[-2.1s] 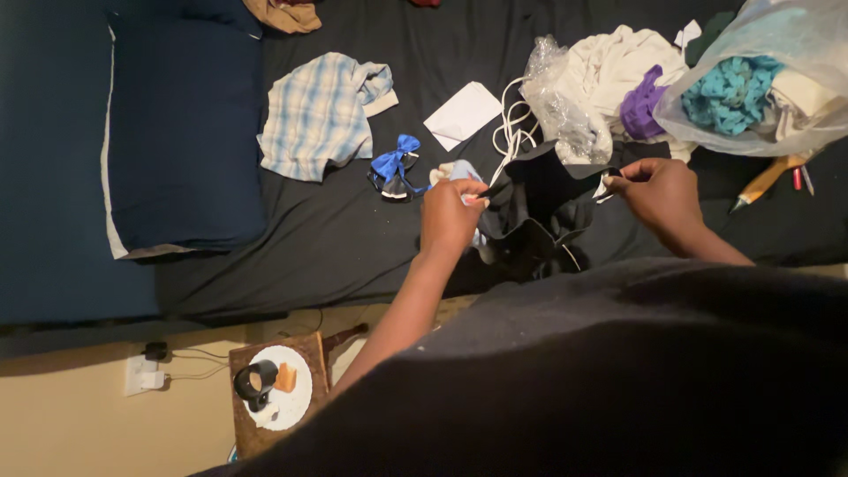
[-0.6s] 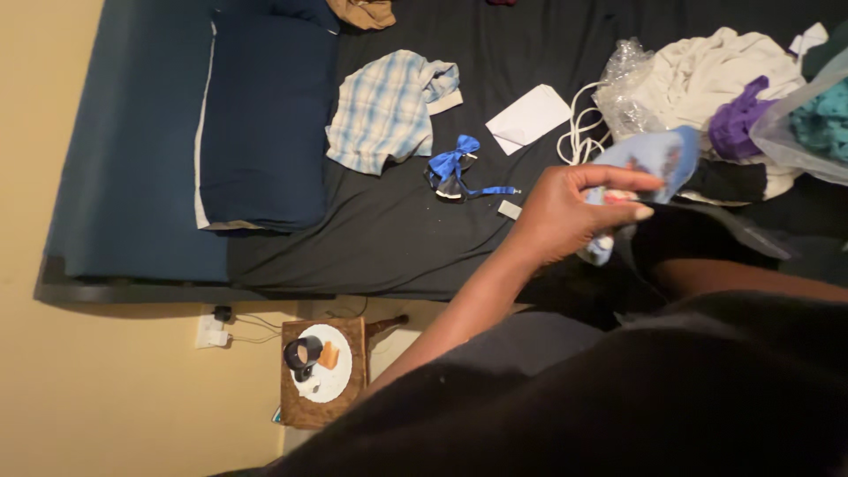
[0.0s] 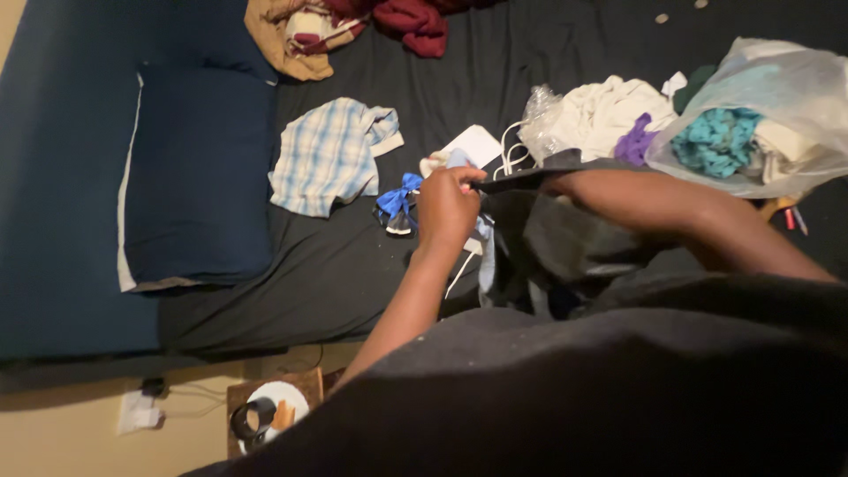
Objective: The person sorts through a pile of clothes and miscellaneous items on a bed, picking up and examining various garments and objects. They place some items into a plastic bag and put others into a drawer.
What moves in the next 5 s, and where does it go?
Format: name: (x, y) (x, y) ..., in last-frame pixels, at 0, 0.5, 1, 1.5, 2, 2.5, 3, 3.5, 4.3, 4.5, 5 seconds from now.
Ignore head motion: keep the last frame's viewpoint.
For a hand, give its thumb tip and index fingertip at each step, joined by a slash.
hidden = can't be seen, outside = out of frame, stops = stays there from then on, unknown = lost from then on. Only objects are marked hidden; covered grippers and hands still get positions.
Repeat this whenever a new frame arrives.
black gift bag with cord handles: (556, 238) (594, 208) (569, 181) (567, 185) (582, 192) (579, 188) (590, 186) (591, 194) (578, 225) stops
white thank-you card: hidden (642, 147) (697, 122) (683, 86) (678, 64) (740, 52) (810, 70) (803, 86) (665, 156) (662, 152) (646, 168)
bunch of light blue and cream baby socks: (458, 179) (507, 151) (496, 131) (503, 127) (513, 133) (515, 126) (525, 124) (536, 133) (533, 158) (528, 155) (535, 157)
left hand: (470, 192)/(480, 176) (527, 131)/(525, 118) (521, 108)/(514, 103) (534, 111)/(526, 106) (547, 117)/(534, 80) (542, 128)/(544, 98) (548, 136)/(555, 107) (558, 151)/(566, 128) (556, 143)/(570, 112) (553, 130)/(568, 101) (562, 133)/(580, 112)
right hand: (573, 200)/(553, 197) (668, 155)/(621, 148) (766, 106)/(725, 100) (738, 94)/(730, 87) (727, 89)/(724, 88) (763, 84)/(724, 79) (816, 97)/(777, 74) (803, 109)/(768, 82) (710, 154)/(694, 137) (720, 149)/(707, 125) (690, 163)/(680, 147)

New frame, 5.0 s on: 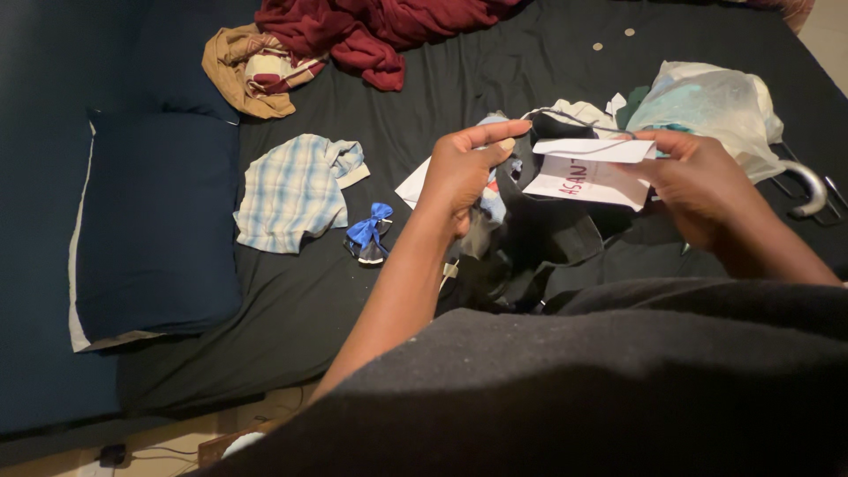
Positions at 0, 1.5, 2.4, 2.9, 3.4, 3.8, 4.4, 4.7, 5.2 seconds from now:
black gift bag with cord handles: (543, 225) (524, 221) (513, 219) (511, 218) (539, 219) (543, 225) (523, 240) (503, 246) (497, 251)
white thank-you card: (592, 172) (568, 166) (552, 169) (549, 131) (572, 131) (576, 143) (588, 130) (580, 131) (577, 122)
bunch of light blue and cream baby socks: (493, 170) (478, 161) (468, 173) (463, 185) (488, 184) (498, 192) (486, 191) (473, 177) (467, 169)
left hand: (513, 146)/(526, 127) (477, 158)/(502, 157) (466, 160)/(490, 156) (459, 163)/(482, 138) (501, 163)/(522, 138) (513, 162)/(533, 143) (527, 141)/(517, 165) (519, 142)/(494, 175) (512, 143)/(488, 168)
right hand: (627, 164)/(618, 152) (610, 147)/(595, 168) (581, 176)/(593, 129) (600, 140)/(593, 129) (634, 137)/(601, 153) (645, 141)/(626, 142) (655, 131)/(642, 119) (647, 133)/(634, 120) (636, 129)/(642, 108)

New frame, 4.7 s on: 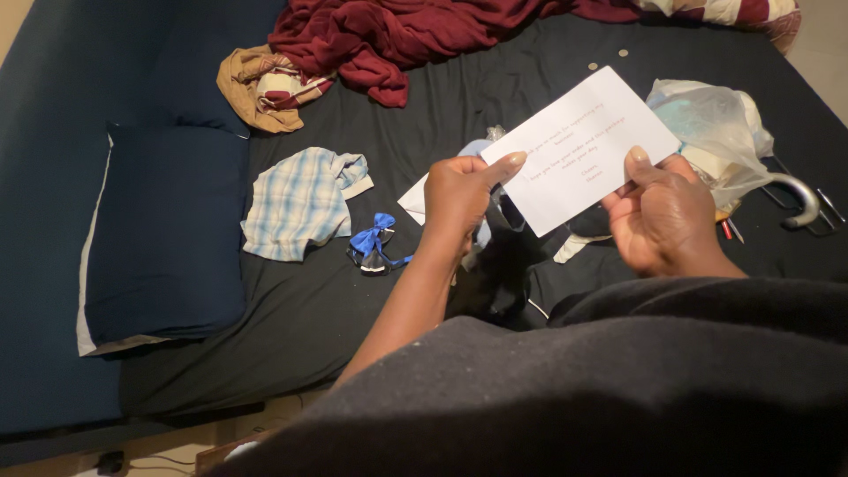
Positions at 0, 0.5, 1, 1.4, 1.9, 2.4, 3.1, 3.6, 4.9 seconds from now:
black gift bag with cord handles: (506, 258) (500, 263) (505, 259) (513, 251) (516, 224) (499, 212) (500, 240) (515, 251) (514, 245)
white thank-you card: (578, 150) (574, 141) (567, 145) (592, 141) (619, 160) (601, 157) (567, 208) (582, 209) (574, 211)
bunch of light blue and cream baby socks: (477, 192) (472, 184) (471, 188) (478, 193) (468, 165) (441, 159) (450, 176) (455, 197) (455, 201)
left hand: (520, 160)/(497, 191) (514, 160)/(491, 184) (508, 161)/(488, 187) (514, 188)/(506, 177) (489, 236)/(503, 175) (455, 237)/(479, 172) (470, 243)/(481, 184) (477, 252)/(484, 203) (475, 261)/(485, 207)
right hand: (642, 151)/(629, 139) (630, 147)/(635, 128) (619, 152)/(610, 131) (641, 152)/(638, 129) (656, 168)/(653, 149) (634, 167)/(629, 151) (603, 213)/(600, 202) (616, 207)/(613, 193) (603, 211)/(596, 195)

